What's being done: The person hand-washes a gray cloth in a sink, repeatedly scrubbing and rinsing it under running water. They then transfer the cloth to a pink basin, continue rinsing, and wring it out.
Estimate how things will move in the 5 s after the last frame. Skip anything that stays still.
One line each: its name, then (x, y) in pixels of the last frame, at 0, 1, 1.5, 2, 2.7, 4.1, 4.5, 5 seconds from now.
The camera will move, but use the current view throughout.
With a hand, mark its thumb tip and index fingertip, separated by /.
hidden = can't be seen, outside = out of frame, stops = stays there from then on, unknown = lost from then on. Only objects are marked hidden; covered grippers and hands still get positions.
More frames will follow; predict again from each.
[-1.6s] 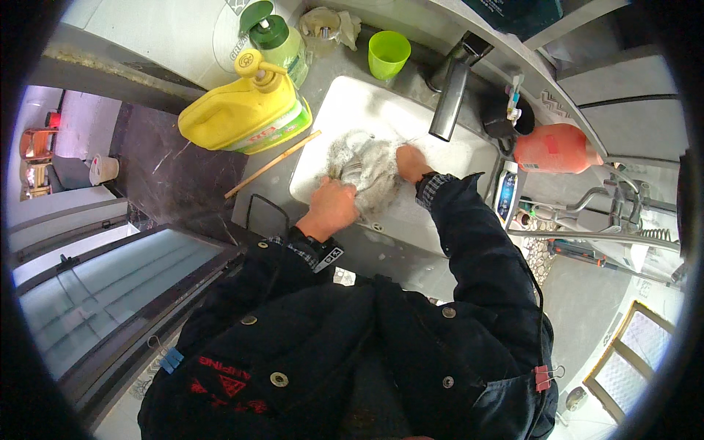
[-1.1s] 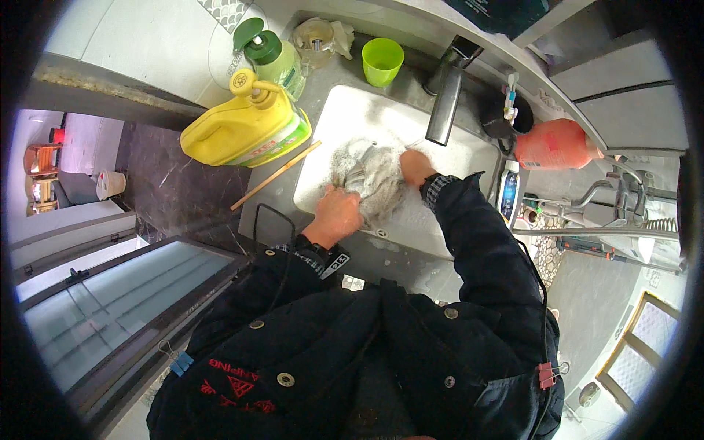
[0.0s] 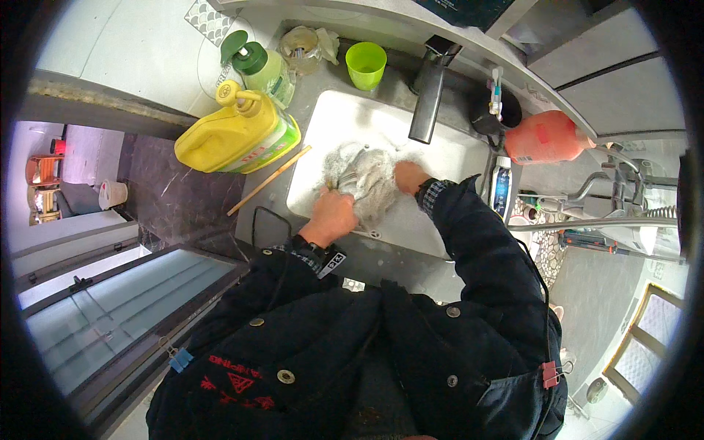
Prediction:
gray terry cloth: (367, 183) (368, 179) (377, 177) (401, 184) (433, 174) (411, 187) (394, 186) (399, 194)
left hand: (350, 214)/(345, 209) (349, 214)/(347, 209) (357, 207)/(359, 203) (395, 196)/(396, 188) (372, 174)/(369, 150) (385, 184)/(394, 155) (382, 171)/(400, 160) (376, 147)/(393, 146)
right hand: (398, 178)/(400, 179) (399, 176)/(401, 176) (398, 182)/(396, 172) (396, 200)/(403, 170) (497, 162)/(499, 153) (485, 210)/(466, 211) (454, 177)/(409, 171) (403, 211)/(390, 204)

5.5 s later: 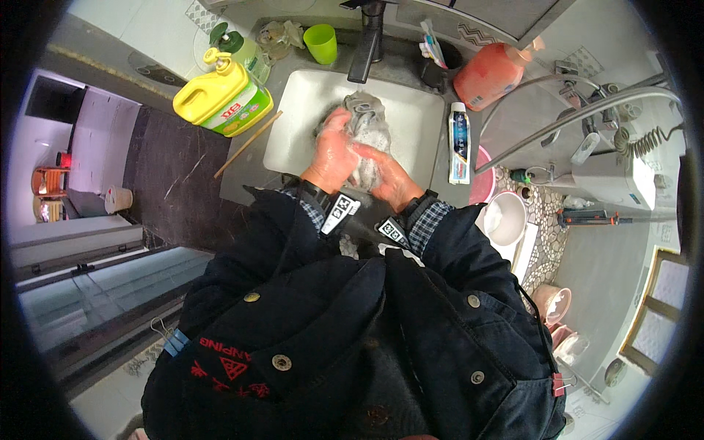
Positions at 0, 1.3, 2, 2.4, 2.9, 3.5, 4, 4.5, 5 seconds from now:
gray terry cloth: (367, 134) (354, 132) (354, 140) (352, 144) (350, 143) (356, 140) (354, 145) (346, 152) (352, 145)
left hand: (343, 114)/(358, 109) (348, 124)/(351, 120) (305, 113)/(305, 111) (308, 105)/(343, 107) (355, 123)/(352, 109) (351, 121)/(338, 109) (317, 107)/(343, 107) (349, 118)/(352, 113) (358, 129)/(343, 115)
right hand: (359, 145)/(349, 142) (361, 155)/(362, 157) (367, 143)/(350, 150) (373, 143)/(339, 154) (352, 150)/(344, 156) (344, 164)/(360, 136) (387, 141)/(354, 154) (353, 156)/(351, 179) (344, 167)/(369, 158)

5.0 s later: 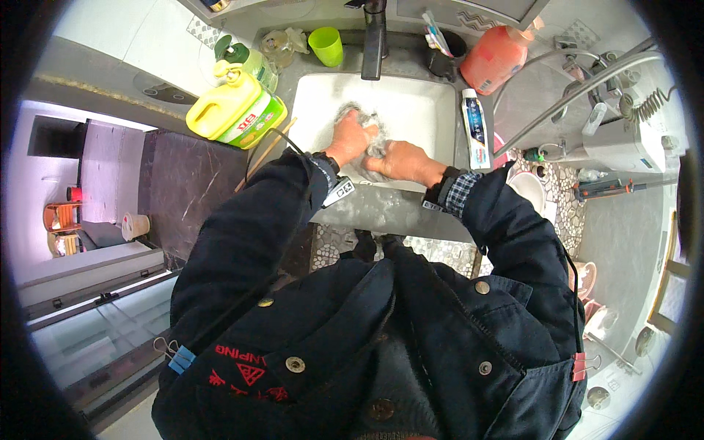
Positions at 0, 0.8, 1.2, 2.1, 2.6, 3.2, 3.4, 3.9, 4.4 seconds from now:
gray terry cloth: (371, 143) (374, 162) (372, 164) (420, 170) (325, 160) (274, 180) (267, 187) stops
gray terry cloth: hidden hidden hidden (365, 127) (365, 127) (365, 127) (365, 127) (367, 138) (390, 131)
left hand: (374, 127)/(358, 115) (371, 124)/(373, 119) (375, 133)/(369, 128) (383, 129)/(378, 117) (325, 191)/(298, 151) (270, 201)/(251, 187) (319, 198)/(315, 187) (337, 156)/(346, 156) (324, 151)/(329, 144)
right hand: (367, 165)/(389, 154) (390, 155)/(375, 168) (375, 169)/(372, 167) (440, 176)/(428, 183) (398, 209)/(398, 197) (396, 152)/(394, 135) (386, 151)/(376, 123) (383, 137)/(386, 127) (407, 121)/(413, 107)

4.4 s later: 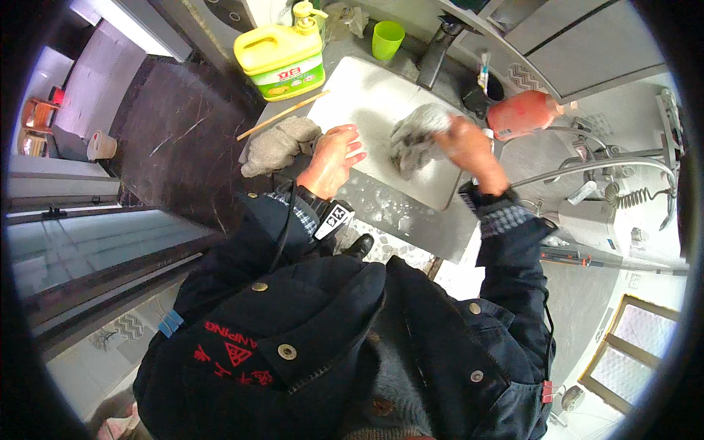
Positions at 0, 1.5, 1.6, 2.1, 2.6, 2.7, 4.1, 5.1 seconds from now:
gray terry cloth: (418, 137) (345, 137) (346, 134) (347, 134) (350, 136) (350, 137) (351, 140) (354, 130)
left hand: (352, 131)/(355, 128) (332, 136)/(331, 122) (335, 136)/(332, 122) (335, 136)/(331, 122) (338, 142)/(334, 124) (338, 143)/(333, 124) (339, 145)/(334, 126) (341, 133)/(341, 116)
right hand: (436, 135)/(444, 125) (392, 143)/(392, 140) (391, 141)/(394, 139) (390, 133)/(392, 134) (390, 137)/(390, 136) (389, 136)/(389, 136) (384, 142)/(384, 140) (383, 133)/(385, 134)

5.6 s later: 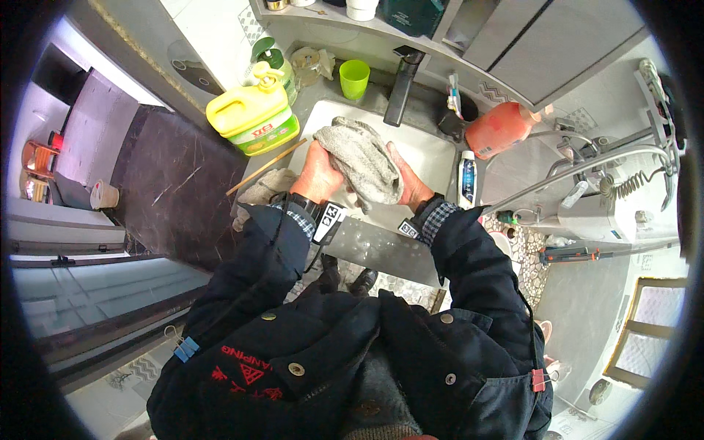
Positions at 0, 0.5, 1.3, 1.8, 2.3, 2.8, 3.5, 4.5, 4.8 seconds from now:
gray terry cloth: (361, 161) (380, 163) (390, 177) (380, 166) (402, 178) (394, 188) (389, 175) (383, 178) (385, 184)
left hand: (337, 132)/(352, 127) (371, 141)/(380, 138) (377, 154)/(376, 145) (373, 149)/(373, 153) (367, 149)/(375, 142) (389, 152)/(389, 148) (381, 142)/(372, 136) (388, 159)/(387, 156) (389, 167)/(383, 160)
right hand: (392, 141)/(355, 149) (373, 183)/(366, 165) (401, 183)/(385, 189) (381, 190)/(395, 183) (418, 174)/(398, 189) (392, 184)/(387, 203) (391, 187)/(386, 179) (376, 195)/(381, 201) (376, 200)/(379, 202)

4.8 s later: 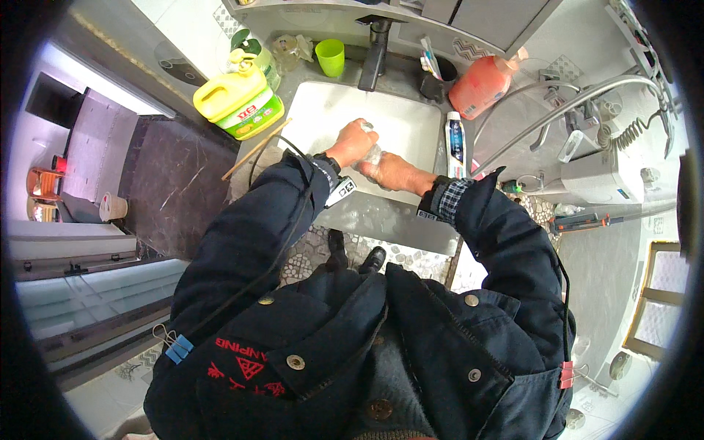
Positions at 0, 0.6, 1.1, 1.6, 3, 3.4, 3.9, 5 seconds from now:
gray terry cloth: (371, 152) (363, 148) (356, 154) (380, 141) (388, 118) (358, 106) (359, 127) (334, 124)
left hand: (374, 136)/(369, 130) (367, 130)/(355, 123) (355, 156)/(350, 137) (331, 143)/(341, 133) (324, 95)/(317, 96) (279, 76)/(276, 71) (310, 61)/(324, 55) (315, 123)/(330, 106)
right hand: (362, 167)/(367, 170) (356, 168)/(379, 159) (378, 161)/(375, 153) (429, 131)/(415, 132) (472, 87)/(456, 90) (464, 121)/(460, 118) (398, 137)/(397, 105) (370, 108)/(348, 108)

